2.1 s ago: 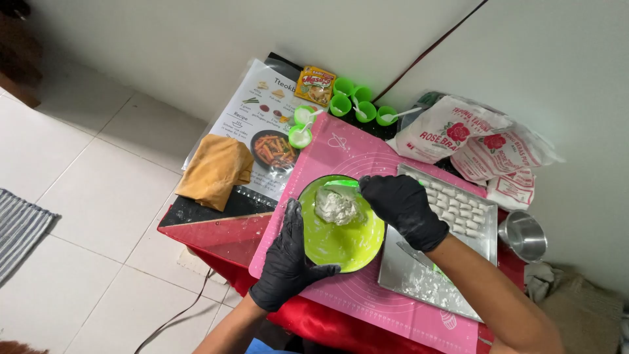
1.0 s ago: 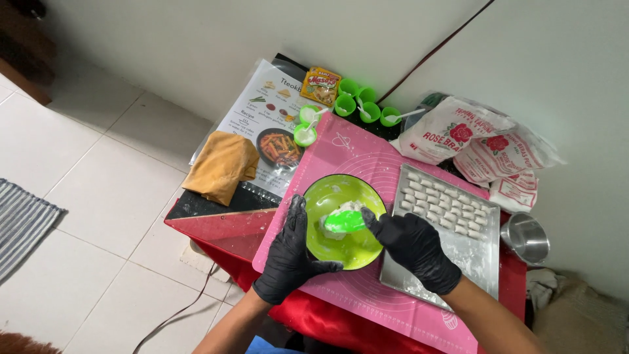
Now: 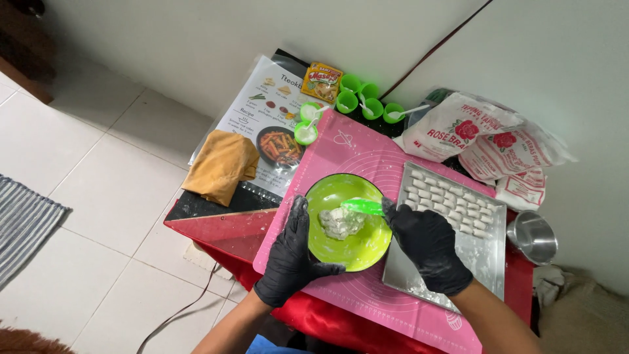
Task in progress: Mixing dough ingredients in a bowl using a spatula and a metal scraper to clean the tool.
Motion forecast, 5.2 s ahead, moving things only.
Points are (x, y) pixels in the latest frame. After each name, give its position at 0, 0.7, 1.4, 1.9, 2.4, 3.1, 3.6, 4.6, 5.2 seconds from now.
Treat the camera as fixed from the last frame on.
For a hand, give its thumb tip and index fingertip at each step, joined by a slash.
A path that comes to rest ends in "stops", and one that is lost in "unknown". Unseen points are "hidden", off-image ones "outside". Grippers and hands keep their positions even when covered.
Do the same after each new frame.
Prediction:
green plastic spatula: (376, 208) (388, 217) (374, 223) (363, 239) (350, 251) (374, 235) (369, 209) (365, 239) (379, 228)
lump of white dough: (341, 222) (343, 218) (335, 220) (325, 229) (326, 228) (331, 222) (330, 218) (328, 227) (338, 223)
left hand: (344, 269)/(305, 204) (349, 280)/(307, 205) (348, 278)/(304, 206) (348, 274)/(300, 204) (348, 273)/(300, 206) (349, 276)/(306, 206) (348, 272)/(308, 206) (348, 268)/(305, 204) (348, 263)/(316, 197)
right hand: (396, 210)/(407, 225) (396, 226)/(406, 242) (382, 227)/(393, 247) (376, 248)/(387, 261) (368, 262)/(370, 245) (373, 246)/(378, 233) (375, 221)/(377, 205) (393, 251)/(380, 229) (385, 242)/(393, 231)

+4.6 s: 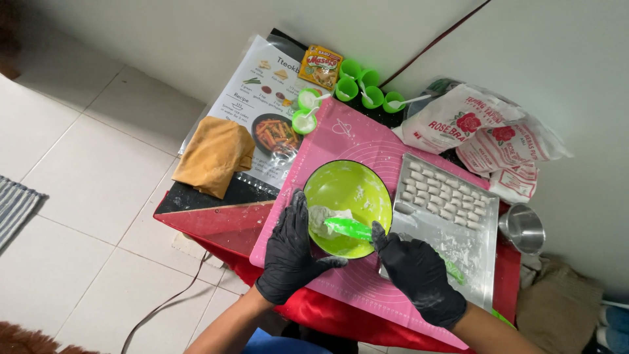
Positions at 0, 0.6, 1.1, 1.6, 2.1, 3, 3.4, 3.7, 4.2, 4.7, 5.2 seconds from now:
green plastic spatula: (364, 232) (378, 221) (386, 222) (368, 227) (379, 209) (371, 209) (345, 209) (362, 209) (360, 208) (363, 217) (370, 195)
lump of white dough: (326, 220) (337, 215) (335, 208) (335, 207) (328, 201) (325, 203) (325, 203) (326, 205) stops
left hand: (348, 263)/(305, 198) (348, 257)/(316, 191) (334, 231)/(315, 172) (320, 179)/(327, 164) (341, 168)/(347, 157) (340, 165)/(344, 161) (340, 166)/(342, 161) (342, 169)/(346, 164) (341, 173)/(341, 168) (345, 172)/(344, 167) (339, 174)/(340, 168)
right hand: (391, 245)/(379, 223) (384, 236)/(391, 224) (402, 243)/(403, 229) (383, 238)/(395, 239) (388, 228)/(388, 213) (387, 233)/(395, 221) (356, 224)/(364, 225) (374, 228)/(375, 215) (373, 224)/(381, 223) (385, 234)/(382, 224) (386, 206)/(401, 217)

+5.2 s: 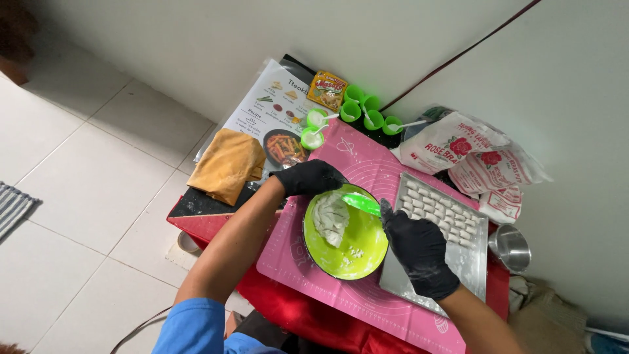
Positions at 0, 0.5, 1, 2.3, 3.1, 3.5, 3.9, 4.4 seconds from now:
green plastic spatula: (374, 207) (356, 209) (349, 219) (367, 217) (348, 221) (346, 231) (350, 241) (359, 248)
lump of white dough: (330, 218) (328, 223) (325, 229) (333, 230) (326, 232) (325, 235) (327, 238) (332, 236)
left hand: (344, 187)/(344, 182) (347, 188)/(349, 184) (344, 194)/(339, 189) (336, 196)/(332, 194) (344, 198)/(339, 195) stops
right hand: (388, 218)/(401, 229) (374, 225)/(373, 216) (362, 228)/(374, 233) (374, 214)/(392, 237) (369, 234)/(372, 224) (360, 238)/(374, 243) (366, 247)/(378, 256) (396, 257)/(369, 240)

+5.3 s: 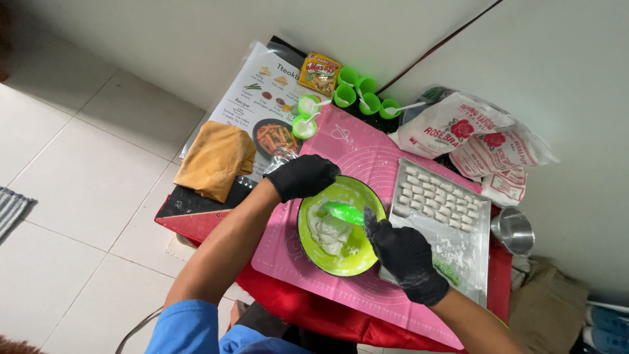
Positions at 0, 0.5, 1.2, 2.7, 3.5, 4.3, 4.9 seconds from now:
lime green mixing bowl: (341, 225) (340, 228) (340, 229) (343, 210) (346, 197) (346, 198) (352, 202)
green plastic spatula: (358, 216) (369, 228) (348, 231) (384, 197) (399, 188) (394, 193) (394, 204)
lump of white dough: (328, 228) (329, 233) (328, 239) (348, 211) stops
left hand: (338, 182)/(332, 179) (332, 182)/(333, 184) (331, 182)/(332, 184) (334, 166)/(333, 164) (327, 156)/(331, 147) (329, 154)/(334, 147) (404, 190)/(403, 175)
right hand: (375, 232)/(387, 236) (391, 237)/(398, 253) (385, 238)/(355, 217) (395, 212)/(398, 200) (407, 199)/(409, 188) (401, 206)/(402, 191) (401, 219)/(403, 199)

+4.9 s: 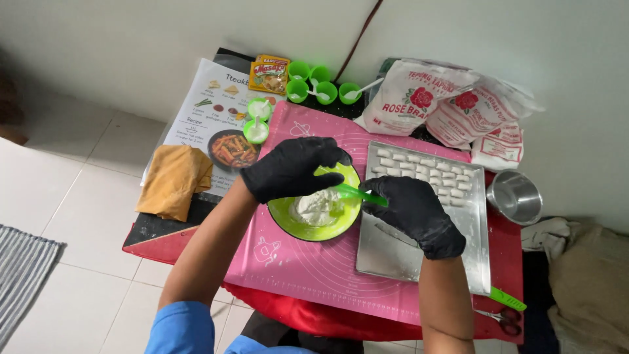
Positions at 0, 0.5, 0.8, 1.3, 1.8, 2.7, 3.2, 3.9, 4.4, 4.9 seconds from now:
green plastic spatula: (356, 193) (366, 195) (359, 188) (345, 164) (337, 152) (335, 147) (342, 148) (342, 145) (344, 143) (347, 140)
green-handled metal knife: (410, 241) (410, 241) (410, 241) (419, 244) (419, 242) (384, 193) (368, 183) stops
left hand: (347, 177)/(344, 163) (364, 205)/(360, 186) (356, 201)/(351, 183) (346, 177)/(339, 162) (347, 160)/(338, 147) (348, 146)/(346, 130) (355, 150)/(344, 137) (353, 146)/(347, 132) (354, 145)/(347, 129) (355, 142)/(350, 128)
right hand: (364, 207)/(365, 185) (367, 208)/(371, 193) (383, 204)/(391, 176) (448, 271)/(453, 247) (429, 259)/(431, 235) (401, 212)/(400, 188) (381, 192)/(382, 184) (385, 196)/(390, 180) (382, 195)/(386, 181) (380, 196)/(385, 181)

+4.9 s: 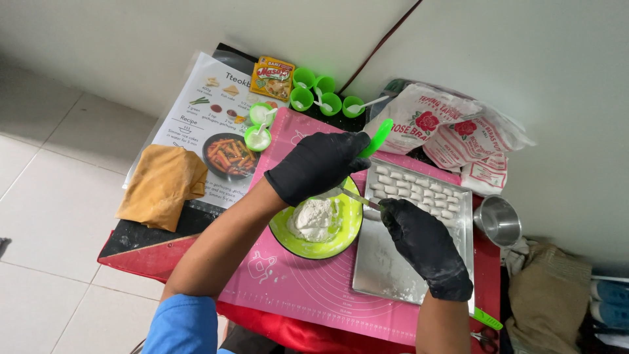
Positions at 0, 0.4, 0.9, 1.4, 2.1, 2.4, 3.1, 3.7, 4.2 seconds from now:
green-handled metal knife: (374, 206) (375, 205) (374, 206) (376, 203) (388, 200) (388, 200) (378, 208) (374, 198) (366, 206)
left hand: (369, 163)/(362, 147) (373, 165)/(365, 150) (373, 164)/(366, 146) (375, 154)/(368, 130) (376, 159)/(369, 135) (376, 160)/(370, 136) (360, 158)/(351, 143) (358, 158)/(353, 142) (353, 167)/(352, 152)
right hand: (381, 216)/(387, 201) (383, 217)/(389, 202) (385, 221)/(388, 209) (392, 224)/(392, 209) (397, 216)/(406, 205) (397, 215)/(407, 204) (388, 222)/(395, 197) (387, 207)/(393, 201) (385, 223)/(386, 214)

